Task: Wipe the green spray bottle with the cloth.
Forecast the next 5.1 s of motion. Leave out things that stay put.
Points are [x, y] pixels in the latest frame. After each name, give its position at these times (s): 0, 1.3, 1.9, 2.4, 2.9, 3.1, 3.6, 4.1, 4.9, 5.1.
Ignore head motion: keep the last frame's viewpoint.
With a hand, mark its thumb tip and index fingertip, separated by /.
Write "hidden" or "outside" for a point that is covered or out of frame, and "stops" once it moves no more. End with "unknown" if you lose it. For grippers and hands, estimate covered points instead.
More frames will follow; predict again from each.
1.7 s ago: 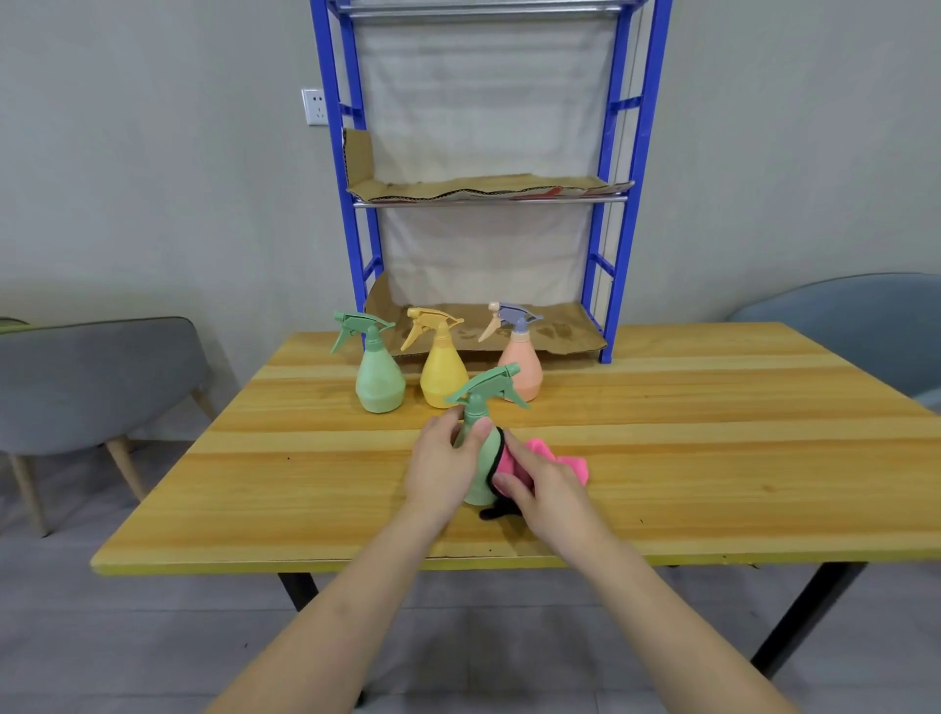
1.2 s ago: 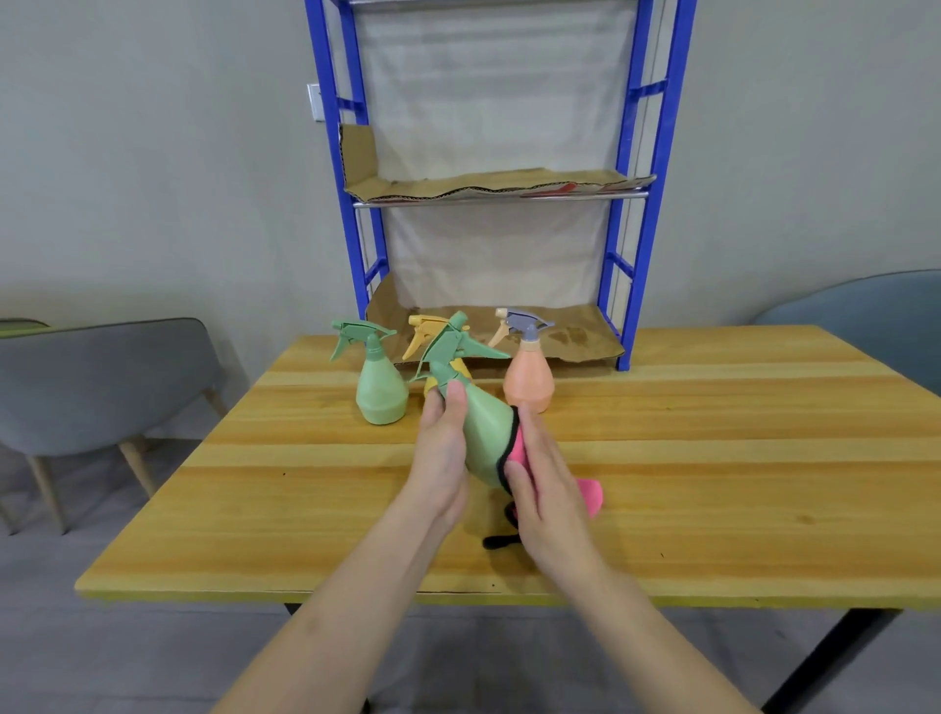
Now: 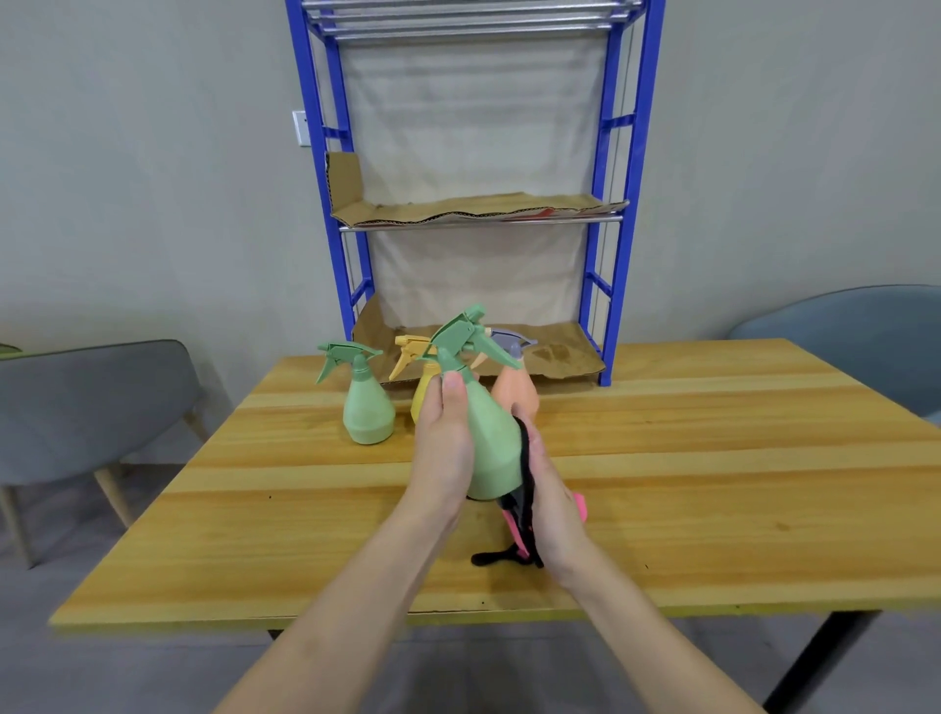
green spray bottle: [482, 420] [483, 412] [490, 403] [487, 426] [483, 421] [483, 419] [502, 422] [497, 433] [492, 426] [499, 417]
pink and dark gray cloth: [522, 508] [513, 454] [520, 448] [510, 497] [509, 449] [510, 491] [513, 501] [522, 509] [515, 510] [513, 509]
left hand: [453, 364]/[483, 374] [441, 365]/[474, 373] [471, 368]/[481, 360] [475, 355]/[482, 358] [462, 363]/[485, 370] [469, 360]/[486, 364] [472, 373]/[494, 380] [472, 364]/[489, 371] [443, 375]/[476, 373] [450, 372]/[471, 371]
right hand: [522, 437]/[504, 406] [501, 453]/[509, 403] [508, 440]/[534, 394] [502, 430]/[499, 397] [498, 441]/[502, 403] [500, 423]/[493, 385] [533, 433]/[533, 408] [537, 434]/[519, 415] [535, 439]/[508, 421] [524, 448]/[498, 447]

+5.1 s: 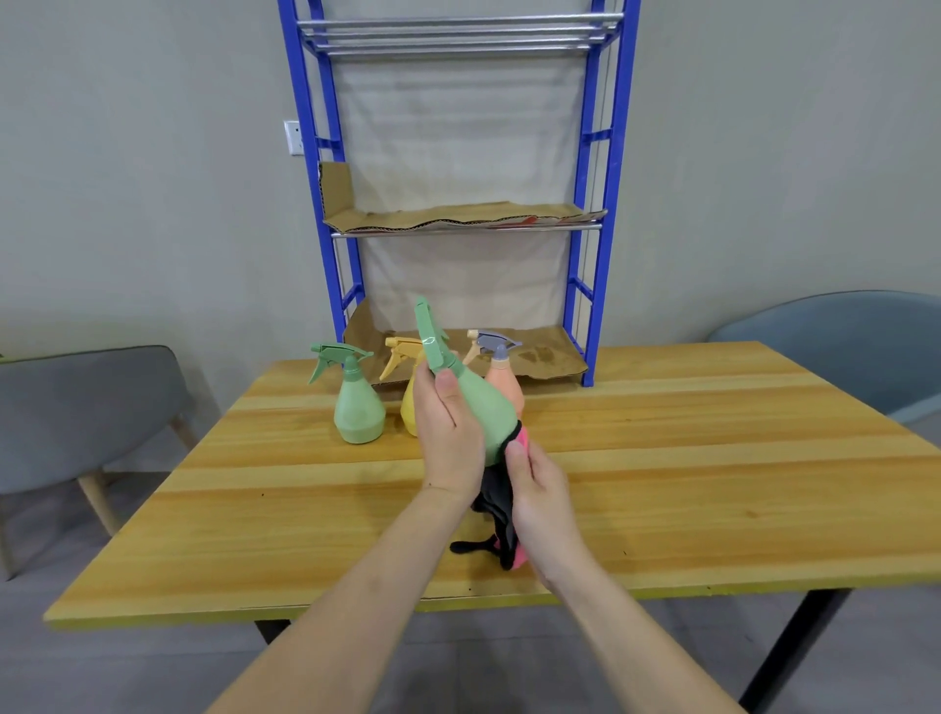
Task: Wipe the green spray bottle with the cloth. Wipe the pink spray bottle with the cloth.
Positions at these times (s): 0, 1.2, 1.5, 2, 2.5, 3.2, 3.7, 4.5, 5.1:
green spray bottle: [482, 402] [612, 401] [620, 388] [607, 378] stops
pink and dark gray cloth: [498, 498] [661, 467] [663, 469] [623, 460] [562, 436] [573, 435] [535, 457] [538, 469] [529, 468]
pink spray bottle: [503, 381] [503, 381] [503, 381] [503, 381] [501, 387] [489, 424] [488, 472] stops
left hand: [439, 369]/[459, 368] [608, 376]/[591, 366] [620, 363]/[601, 353] [538, 362]/[542, 359] [470, 323]/[470, 325] [462, 355]/[465, 358] [454, 397]/[455, 389] [453, 399]/[453, 404] [452, 399]/[454, 404]
right hand: [509, 440]/[485, 441] [675, 385]/[664, 387] [677, 385]/[668, 388] [616, 376]/[606, 380] [559, 362]/[550, 368] [584, 351]/[573, 359] [500, 372]/[490, 382] [502, 400]/[514, 421] [486, 401]/[492, 416]

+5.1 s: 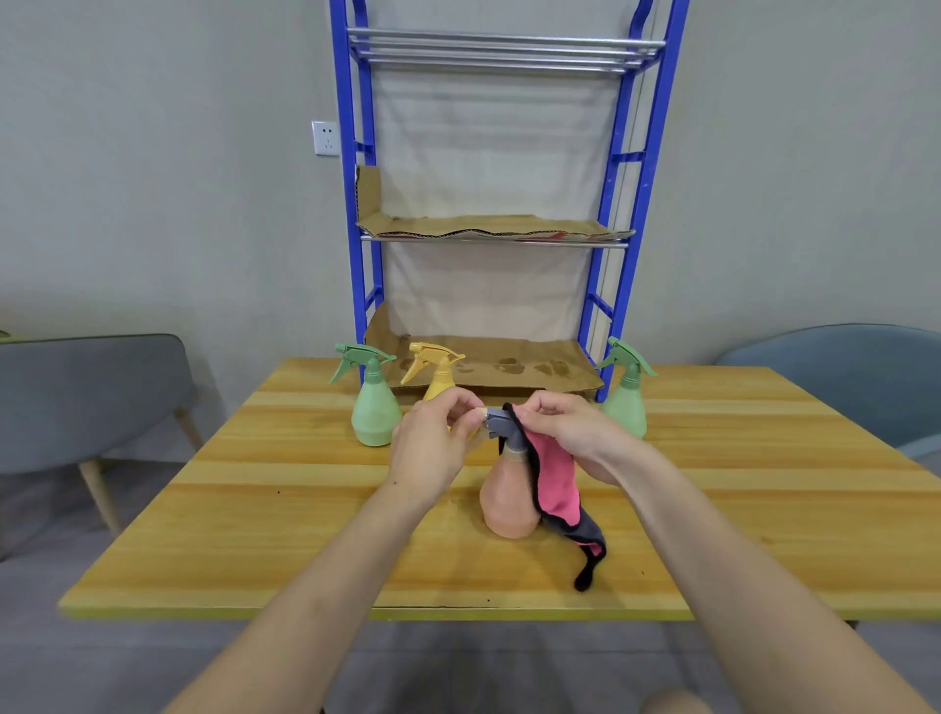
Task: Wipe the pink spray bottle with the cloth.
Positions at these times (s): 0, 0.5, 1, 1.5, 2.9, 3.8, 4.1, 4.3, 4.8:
pink and dark gray cloth: [554, 481] [566, 481] [556, 485] [551, 496] [552, 503] [560, 493] [559, 491] [554, 505] [555, 497]
pink spray bottle: [509, 484] [528, 489] [519, 488] [504, 481] [491, 487] [495, 478] [496, 469] [493, 466] [483, 481]
right hand: [513, 412]/[520, 428] [547, 415]/[541, 428] [522, 412]/[505, 408] [502, 433]/[500, 415] [504, 433]/[502, 417] [527, 429]/[506, 411] [519, 443]/[506, 421] [506, 439]/[509, 422] [518, 446]/[511, 424]

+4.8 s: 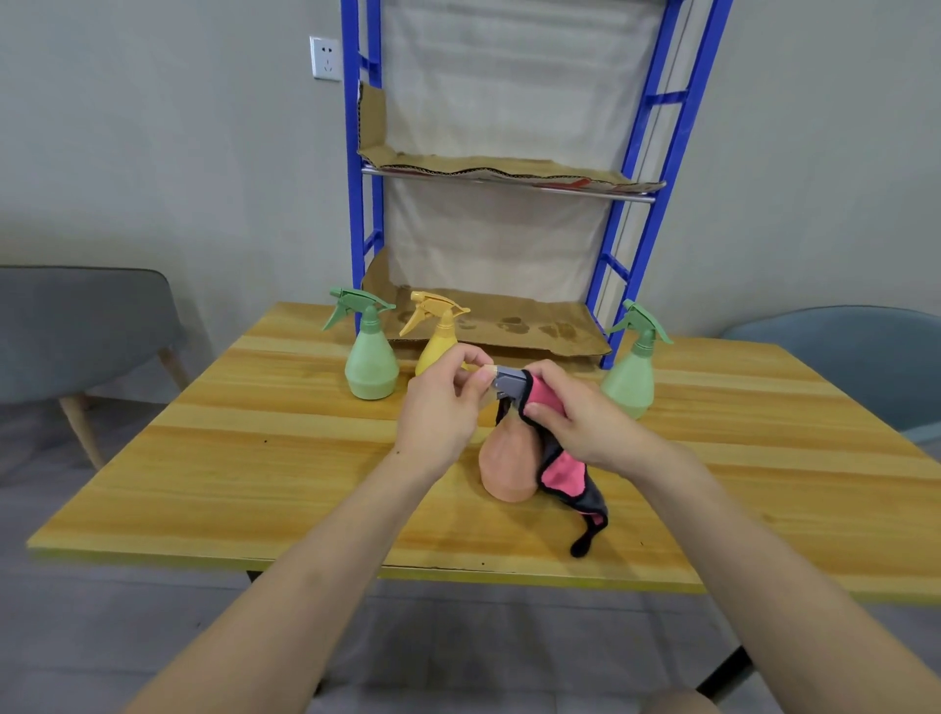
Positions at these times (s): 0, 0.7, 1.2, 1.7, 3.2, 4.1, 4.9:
pink and dark gray cloth: [560, 464] [561, 463] [562, 463] [563, 464] [570, 448] [534, 445] [553, 473]
left hand: [488, 367]/[492, 372] [487, 363]/[494, 364] [487, 359]/[494, 361] [485, 361]/[491, 363] [517, 379]/[531, 372] [520, 381]/[539, 368] [519, 384]/[541, 373]
right hand: [524, 408]/[518, 385] [519, 407]/[524, 390] [533, 406]/[525, 387] [548, 403]/[546, 407] [579, 374]/[586, 377] [539, 400]/[533, 388] [548, 392]/[542, 380]

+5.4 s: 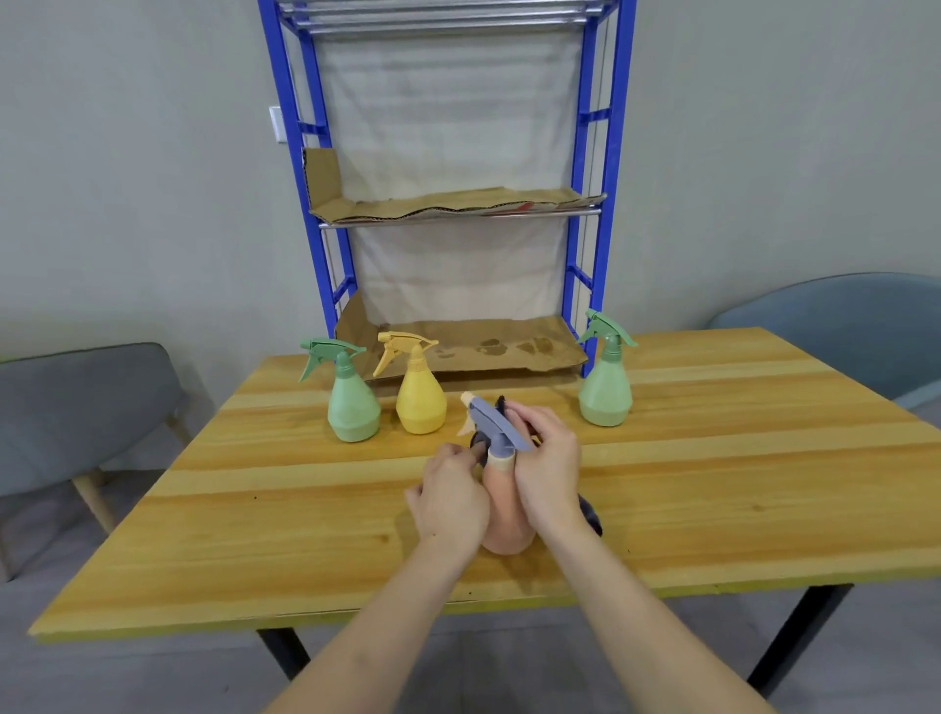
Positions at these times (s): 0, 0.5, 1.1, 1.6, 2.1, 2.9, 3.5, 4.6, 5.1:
pink and dark gray cloth: [585, 509] [530, 455] [527, 469] [586, 518] [586, 522] [589, 518] [507, 467] [526, 492] [558, 465]
pink spray bottle: [503, 493] [508, 489] [493, 483] [486, 480] [484, 484] [482, 480] stops
left hand: [460, 470]/[483, 440] [464, 447]/[471, 439] [482, 418]/[497, 411] [481, 416]/[496, 418] [481, 415]/[494, 420] [480, 413]/[492, 420] [478, 413]/[494, 418] [477, 411]/[494, 410] [482, 396]/[493, 390]
right hand: [512, 418]/[504, 404] [536, 414]/[524, 405] [526, 412]/[521, 399] [500, 437]/[496, 428] [500, 452]/[498, 450] [495, 443]/[495, 448] [501, 432]/[489, 439] [521, 442]/[513, 463] [591, 386]/[582, 376]

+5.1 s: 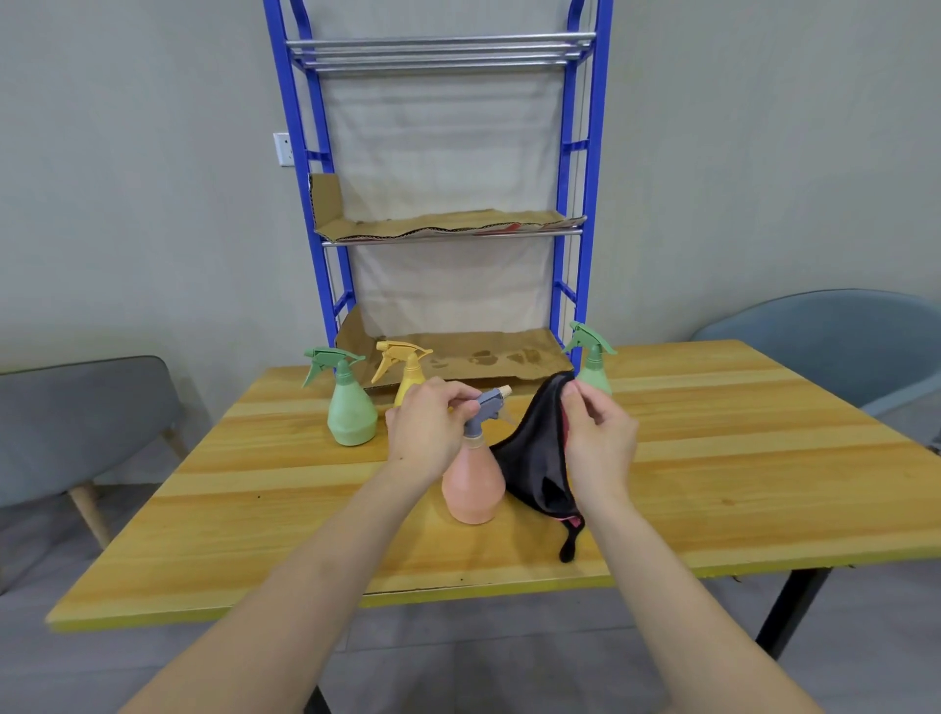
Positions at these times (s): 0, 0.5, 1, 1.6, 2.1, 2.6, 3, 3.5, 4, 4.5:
pink and dark gray cloth: [541, 459] [515, 471] [511, 473] [520, 480] [526, 485] [518, 481] [524, 483] [506, 492] [493, 487] [500, 496]
left hand: [472, 398]/[482, 392] [469, 401]/[483, 396] [469, 401]/[480, 398] [470, 400]/[483, 399] [468, 402]/[481, 399] [470, 400]/[478, 398] [471, 402]/[476, 400] [427, 457]/[440, 448] [453, 446]/[462, 431] [465, 435]/[462, 434]
right hand: [570, 387]/[562, 379] [506, 421]/[492, 414] [507, 418]/[506, 437] [516, 431]/[518, 445] [520, 434]/[526, 448] [514, 421]/[514, 436] [529, 440]/[523, 452] [506, 470]/[507, 488] [496, 453]/[486, 441] [489, 480]/[489, 454]

